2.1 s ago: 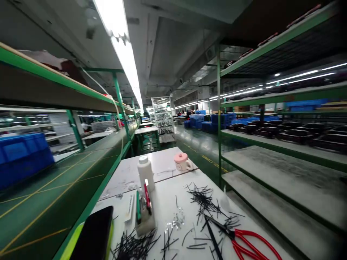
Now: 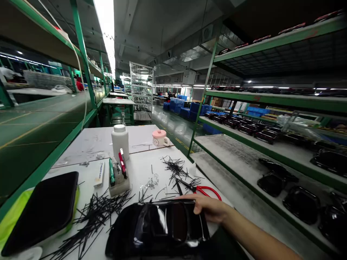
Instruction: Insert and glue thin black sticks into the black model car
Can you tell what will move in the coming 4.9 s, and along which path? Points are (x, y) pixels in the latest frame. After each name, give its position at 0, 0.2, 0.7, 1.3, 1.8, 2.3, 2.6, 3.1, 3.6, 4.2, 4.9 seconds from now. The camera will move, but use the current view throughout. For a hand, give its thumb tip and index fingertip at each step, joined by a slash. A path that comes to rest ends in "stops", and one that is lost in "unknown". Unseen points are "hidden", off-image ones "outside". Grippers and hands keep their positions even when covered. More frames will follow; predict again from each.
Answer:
black model car: (158, 228) (153, 224) (141, 227) (167, 226) (162, 228) (159, 227) (158, 228) (154, 230) (149, 231) (157, 239) (158, 226)
black tweezers: (179, 187) (179, 187) (179, 187) (179, 187) (179, 187) (179, 187) (179, 187) (179, 187) (179, 187) (193, 192) (227, 204)
right hand: (198, 218)/(174, 205) (188, 211)/(171, 201) (172, 211)/(164, 200) (178, 208)/(169, 202) (177, 209)/(171, 193) (182, 217)/(176, 201) (183, 215)/(177, 201) unknown

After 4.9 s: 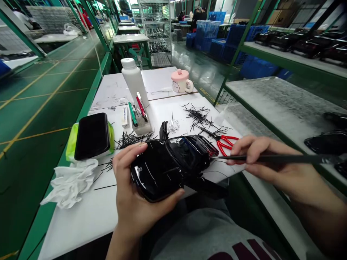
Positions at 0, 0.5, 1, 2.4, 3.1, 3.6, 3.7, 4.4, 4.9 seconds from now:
black model car: (172, 165) (173, 165) (175, 166) (180, 165) (179, 161) (173, 167) (173, 167) (172, 167) (170, 169)
black tweezers: (277, 158) (267, 169) (255, 181) (238, 187) (262, 166) hidden hidden hidden hidden
left hand: (178, 181)/(147, 146) (180, 180)/(152, 148) (181, 184)/(152, 153) (160, 183)/(161, 162) (182, 169)/(189, 174) (170, 183)/(179, 185) (168, 186)/(177, 186) (170, 190)/(176, 189) (176, 177)/(171, 171)
right hand: (242, 164)/(246, 165) (227, 171)/(228, 169) (221, 172)/(225, 175) (211, 190)/(215, 195) (242, 166)/(245, 171) (204, 139)/(209, 140) (196, 131)/(199, 133) (171, 122)/(173, 120) (174, 144)/(182, 146)

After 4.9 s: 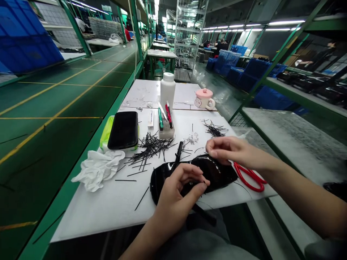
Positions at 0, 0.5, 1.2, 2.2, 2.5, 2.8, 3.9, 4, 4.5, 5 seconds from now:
thin black stick: (207, 155) (226, 188) (228, 188) (227, 186) (227, 189) (219, 194) (219, 199) (221, 199) (218, 200) (237, 216)
left hand: (206, 184)/(202, 177) (223, 187)/(207, 191) (225, 188)/(207, 194) (225, 186)/(207, 192) (225, 188)/(210, 196) (208, 192)/(207, 198) (206, 183)/(212, 179) (207, 184)/(215, 182) (208, 187)/(211, 189) (201, 184)/(206, 174)
right hand: (207, 152)/(210, 156) (225, 187)/(229, 192) (225, 187)/(229, 191) (233, 187)/(230, 193) (231, 189)/(230, 196) (230, 198)/(226, 204) (230, 209)/(228, 214) (231, 208)/(231, 216) (217, 192)/(214, 189) (219, 193)/(216, 193)

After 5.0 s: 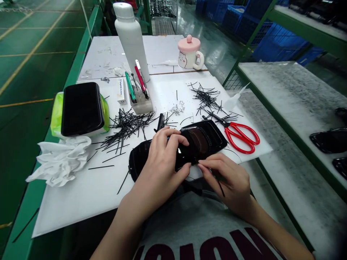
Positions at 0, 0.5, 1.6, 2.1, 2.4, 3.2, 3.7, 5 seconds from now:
thin black stick: (220, 187) (212, 188) hidden hidden hidden hidden (205, 171) (212, 161)
left hand: (183, 160)/(187, 149) (175, 158)/(185, 136) (160, 153)/(164, 152) (162, 154)/(166, 152) (162, 153)/(166, 152) (162, 152)/(165, 153) (196, 168)/(204, 172) (199, 163)/(192, 169)
right hand: (203, 167)/(199, 168) (198, 172)/(190, 172) (190, 175)/(180, 172) (184, 177)/(175, 171) (186, 179)/(175, 170) (188, 179)/(179, 173) (213, 173)/(202, 173) (229, 150)/(220, 145)

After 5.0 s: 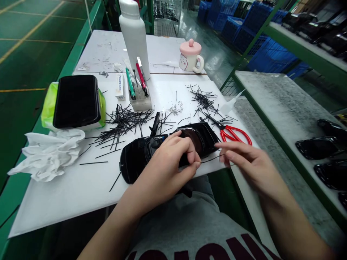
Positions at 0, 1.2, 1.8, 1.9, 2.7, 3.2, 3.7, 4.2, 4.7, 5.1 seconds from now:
red-handled scissors: (229, 132) (229, 176) (237, 171) (244, 151) (225, 142) stops
small white glue bottle: (227, 108) (227, 108) (227, 108) (227, 108) (262, 135) (207, 181) (206, 179) (205, 179) (206, 179) (274, 124)
thin black stick: (209, 160) (199, 155) hidden hidden hidden hidden hidden hidden hidden hidden
left hand: (196, 162)/(189, 166) (191, 154)/(178, 164) (190, 154)/(177, 164) (189, 155)/(176, 165) (179, 154)/(169, 159) (175, 155)/(174, 162) (175, 154)/(174, 161) (176, 154)/(174, 161) (176, 154)/(173, 161) (175, 153)/(170, 161)
right hand: (225, 151)/(216, 146) (228, 184)/(228, 167) (236, 173)/(236, 156) (238, 157)/(241, 144) (243, 132)/(252, 124) (199, 173)/(191, 173) (199, 173)/(193, 173) (199, 172)/(192, 173) (197, 170)/(192, 174) (255, 116)/(246, 112)

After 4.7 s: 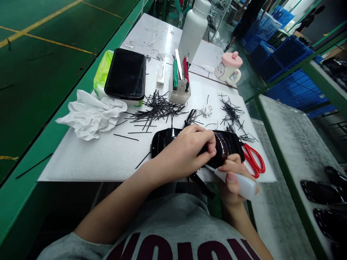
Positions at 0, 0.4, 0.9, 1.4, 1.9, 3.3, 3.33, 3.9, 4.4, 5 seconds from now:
black tweezers: (256, 136) (256, 136) (256, 136) (256, 136) (240, 130) (256, 182) (256, 183) (253, 190) hidden outside
small white glue bottle: (238, 183) (328, 152) (253, 119) stops
left hand: (212, 151)/(211, 156) (211, 149)/(208, 155) (213, 148)/(206, 153) (214, 148)/(208, 152) (215, 149)/(207, 151) (216, 150)/(212, 152) (215, 150)/(212, 152) (216, 149)/(212, 152) (224, 159)/(221, 163) (222, 159)/(227, 166)
right hand: (224, 172)/(217, 174) (301, 139)/(291, 133) (247, 116)/(252, 116) (249, 145)/(243, 144) (230, 140)/(233, 142) (217, 169)/(222, 169) (215, 169)/(220, 169) (215, 177)/(219, 178) (289, 188)/(296, 190) (274, 181)/(284, 184)

